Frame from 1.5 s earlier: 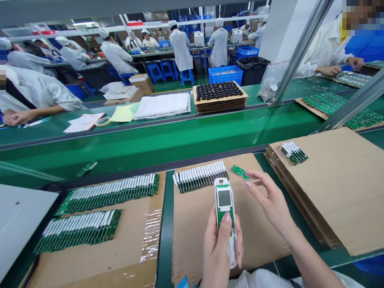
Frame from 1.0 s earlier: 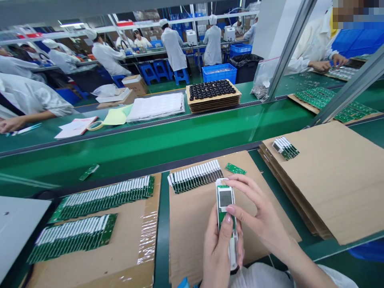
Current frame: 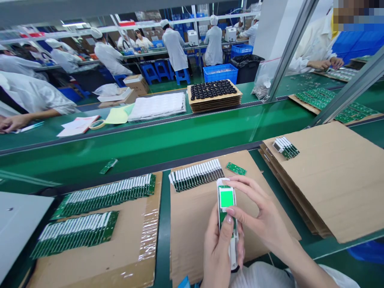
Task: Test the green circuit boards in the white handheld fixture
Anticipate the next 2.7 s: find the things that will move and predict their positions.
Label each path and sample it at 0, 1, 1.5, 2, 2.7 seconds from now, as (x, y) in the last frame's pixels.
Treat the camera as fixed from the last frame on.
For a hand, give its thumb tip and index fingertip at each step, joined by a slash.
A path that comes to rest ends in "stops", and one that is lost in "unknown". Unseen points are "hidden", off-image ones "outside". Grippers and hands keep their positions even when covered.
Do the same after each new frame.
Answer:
white handheld test fixture: (227, 224) (228, 223) (217, 212) (218, 212) (227, 216)
green circuit board with display: (227, 207) (229, 205) (248, 205) (245, 209) (245, 209)
green circuit board with display: (236, 169) (236, 169) (236, 169) (239, 165) (228, 203)
left hand: (232, 214)/(234, 205) (234, 212)/(235, 204) (233, 217)/(216, 200) (231, 210)/(223, 200) (233, 210)/(231, 199)
right hand: (230, 207)/(225, 186) (231, 206)/(226, 184) (246, 196)/(242, 193) (244, 171)/(242, 165) (227, 194)/(227, 189)

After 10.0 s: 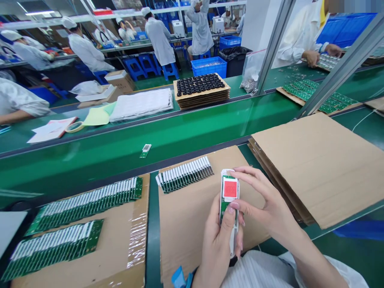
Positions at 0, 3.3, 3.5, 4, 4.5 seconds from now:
white handheld test fixture: (229, 212) hidden (228, 199) (229, 201) (230, 212)
green circuit board with display: (229, 197) (248, 166) (235, 181) (230, 190) (229, 195)
right hand: (234, 200)/(231, 174) (259, 164)/(252, 155) (247, 172)/(241, 162) (240, 180)/(232, 170) (235, 202)/(230, 175)

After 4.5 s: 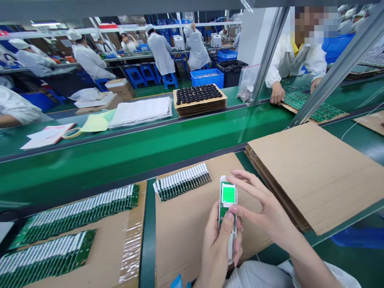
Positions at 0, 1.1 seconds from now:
white handheld test fixture: (228, 218) (213, 211)
green circuit board with display: (227, 202) (239, 200)
left hand: (232, 211)/(236, 211) (227, 218)/(214, 201)
right hand: (233, 208)/(228, 181) (238, 192)/(235, 186)

